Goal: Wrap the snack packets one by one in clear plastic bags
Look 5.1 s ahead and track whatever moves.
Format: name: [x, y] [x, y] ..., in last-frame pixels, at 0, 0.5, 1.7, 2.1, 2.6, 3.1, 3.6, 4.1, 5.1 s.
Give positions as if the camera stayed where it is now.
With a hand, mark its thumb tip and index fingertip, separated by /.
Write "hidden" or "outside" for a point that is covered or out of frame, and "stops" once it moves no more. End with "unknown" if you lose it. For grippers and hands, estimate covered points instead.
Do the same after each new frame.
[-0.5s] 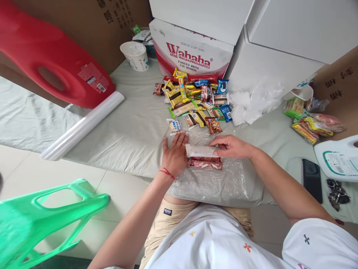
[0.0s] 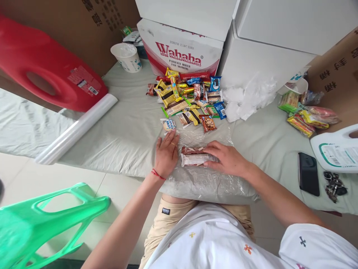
white snack bar packet: [197, 159] [200, 158] [200, 158] [202, 160] [202, 159] [197, 159] [196, 158] [207, 158] [211, 157]
clear plastic wrap sheet: [202, 170] [204, 166] [205, 177] [204, 176] [202, 172] [198, 166] [195, 159] [204, 158] [214, 156]
left hand: [176, 145]/[181, 135] [185, 135]/[193, 124] [181, 172]/[182, 172] [186, 167]/[198, 160] [184, 166]/[198, 160] [177, 182]/[188, 165] [173, 155]/[170, 162] [205, 161]/[211, 151] [205, 161]/[211, 150]
right hand: [207, 159]/[202, 151] [213, 134]/[215, 120] [224, 169]/[219, 171] [218, 194]/[213, 188] [218, 159]/[214, 162] [211, 148]/[209, 149] [210, 148]/[209, 149] [212, 147]/[213, 149] [243, 141]/[243, 143]

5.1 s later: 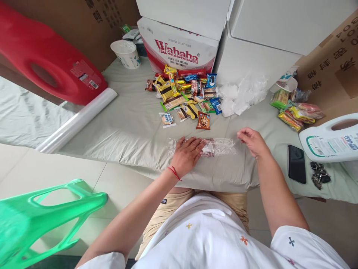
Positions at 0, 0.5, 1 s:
white snack bar packet: [206, 148] [205, 148] [187, 150]
clear plastic wrap sheet: [209, 147] [207, 148] [195, 147]
left hand: [201, 152]/[206, 142] [201, 152]/[206, 142] [171, 146]/[167, 138]
right hand: [235, 133]/[236, 136] [228, 133]/[226, 135] [193, 150]/[187, 146]

